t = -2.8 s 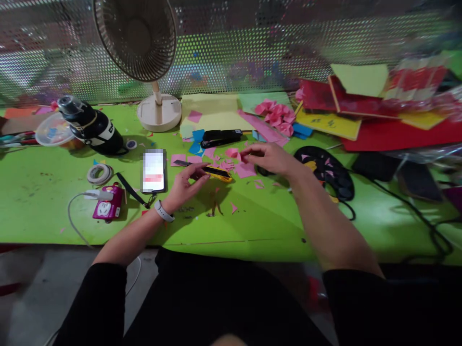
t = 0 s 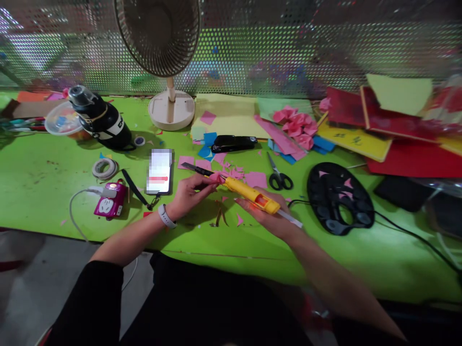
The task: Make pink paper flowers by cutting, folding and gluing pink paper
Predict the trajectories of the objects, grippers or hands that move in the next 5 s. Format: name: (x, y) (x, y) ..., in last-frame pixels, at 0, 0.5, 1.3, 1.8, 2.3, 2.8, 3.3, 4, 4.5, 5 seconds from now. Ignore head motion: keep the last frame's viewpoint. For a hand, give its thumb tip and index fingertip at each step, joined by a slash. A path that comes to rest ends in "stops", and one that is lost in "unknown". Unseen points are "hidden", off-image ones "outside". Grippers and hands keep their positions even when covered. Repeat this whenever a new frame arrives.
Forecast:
pink paper flower: (217, 178) (217, 179) (218, 178) (218, 176) (219, 174) (212, 168) (216, 170) (223, 183) stops
yellow hot glue gun: (250, 194) (250, 195) (248, 197) (316, 185) (316, 186) (315, 190) stops
left hand: (217, 187)/(217, 185) (217, 189)/(217, 185) (216, 188)/(216, 185) (215, 185)/(214, 183) (215, 182)/(213, 181) (210, 174)/(208, 176) (210, 176)/(209, 177) (221, 192)/(217, 187) (219, 187)/(212, 183) (221, 189)/(213, 187)
right hand: (236, 200)/(250, 207) (236, 201)/(250, 208) (239, 206)/(251, 211) (300, 193)/(316, 186) (309, 197)/(327, 187) (229, 201)/(223, 201) (224, 200)/(221, 204) (230, 194)/(224, 194) (229, 195)/(227, 191) (227, 196)/(224, 191)

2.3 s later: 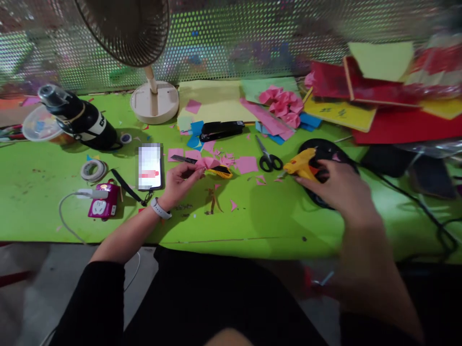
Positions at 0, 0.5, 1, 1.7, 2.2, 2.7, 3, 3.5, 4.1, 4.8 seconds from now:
pink paper flower: (207, 163) (200, 159) (204, 160) (212, 173) (209, 167) (211, 169) (211, 167) (215, 177) stops
left hand: (204, 173)/(202, 171) (198, 165)/(197, 168) (199, 167)/(199, 168) (211, 181)/(207, 178) (208, 176)/(202, 174) (210, 179)/(203, 177) (206, 173)/(204, 174) (211, 183)/(213, 180) stops
right hand: (297, 176)/(314, 164) (221, 189)/(216, 190) (216, 189)/(214, 193) (220, 182)/(215, 183) (219, 183)/(217, 180) (217, 184)/(214, 180) (221, 183)/(215, 179) (221, 186)/(216, 184) (223, 186)/(217, 184) (223, 185)/(219, 185)

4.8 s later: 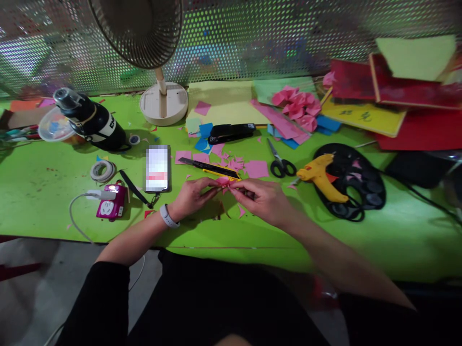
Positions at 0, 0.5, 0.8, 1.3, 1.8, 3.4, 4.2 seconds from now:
pink paper flower: (224, 182) (224, 183) (225, 183) (225, 181) (230, 170) (265, 100) hidden
left hand: (220, 191)/(222, 187) (221, 191)/(221, 186) (221, 191)/(221, 187) (219, 190)/(220, 185) (214, 185)/(221, 180) (216, 188)/(223, 178) (219, 200)/(228, 196)
right hand: (232, 190)/(228, 190) (233, 190)/(231, 190) (233, 190)/(231, 189) (233, 190)/(233, 192) (244, 176)/(239, 167) (264, 107)/(266, 114) (198, 155)/(197, 154)

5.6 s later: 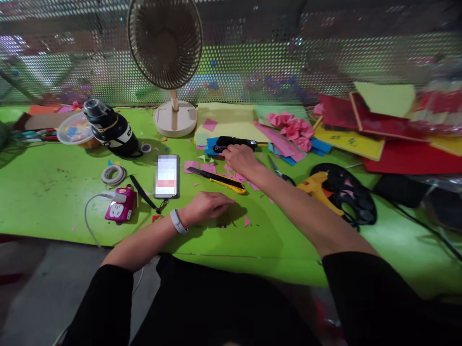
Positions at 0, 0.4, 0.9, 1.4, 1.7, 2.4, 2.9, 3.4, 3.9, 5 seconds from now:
black stapler: (235, 143) (235, 143) (235, 143) (235, 143) (235, 143) (235, 143) (235, 143) (231, 142) (236, 161) (236, 161)
pink paper strip: hidden (225, 150) (221, 181) (218, 156) (218, 156) (218, 156) (218, 156) (218, 156) (218, 156) hidden
small pink paper scrap: (209, 125) (209, 125) (209, 125) (209, 125) (209, 125) (209, 125) (209, 125) (209, 125) (209, 125) (210, 144)
left hand: (228, 207)/(236, 204) (228, 195)/(232, 192) (219, 181)/(221, 183) (221, 183)/(225, 180) (224, 184)/(227, 183) (225, 189)/(229, 187) (219, 178)/(220, 175) (198, 141)/(197, 137) (201, 143)/(198, 132) (204, 150)/(205, 144)
right hand: (229, 156)/(226, 156) (233, 150)/(230, 152) (233, 188)/(224, 187) (239, 170)/(231, 159) (261, 186)/(257, 173) (233, 189)/(227, 176) (240, 170)/(235, 165) (238, 149)/(232, 141) (231, 147)/(225, 141) (217, 145)/(207, 143)

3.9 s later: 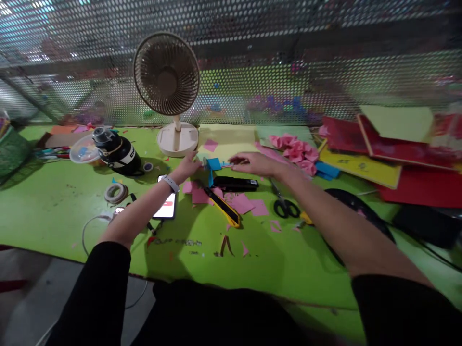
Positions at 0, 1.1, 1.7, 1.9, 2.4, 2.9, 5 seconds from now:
small pink paper scrap: (211, 145) (210, 166) hidden hidden hidden hidden hidden
left hand: (201, 164)/(200, 152) (205, 171)/(206, 165) (208, 172)/(213, 163) (212, 174)/(215, 171) (206, 175)/(210, 174) (195, 165)/(198, 163) (204, 157)/(203, 151)
right hand: (231, 169)/(226, 162) (217, 166)/(208, 163) (226, 168)/(215, 157) (225, 169)/(214, 161) (224, 169)/(213, 160) (225, 162)/(218, 157) (233, 153)/(230, 149)

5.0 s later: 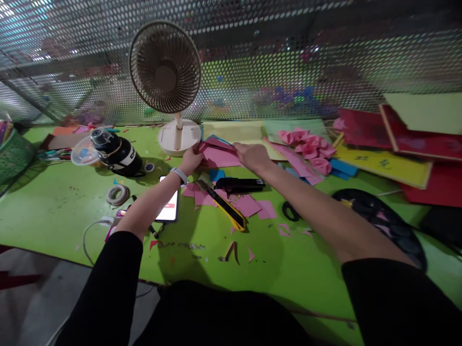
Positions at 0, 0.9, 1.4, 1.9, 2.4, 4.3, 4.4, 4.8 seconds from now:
large pink paper sheet: (219, 156) (217, 162) (209, 155) (228, 159) (228, 170) (303, 302) (264, 283) (239, 262)
stack of pale yellow and colored paper: (234, 136) (234, 139) (235, 136) (238, 133) hidden (243, 151) stops
left hand: (206, 156)/(206, 150) (206, 151)/(206, 155) (213, 152)/(209, 157) (225, 150)/(212, 164) (191, 166)/(186, 177) unknown
right hand: (238, 151)/(234, 147) (245, 155)/(240, 151) (250, 155)/(247, 150) (252, 145)/(249, 146) unknown

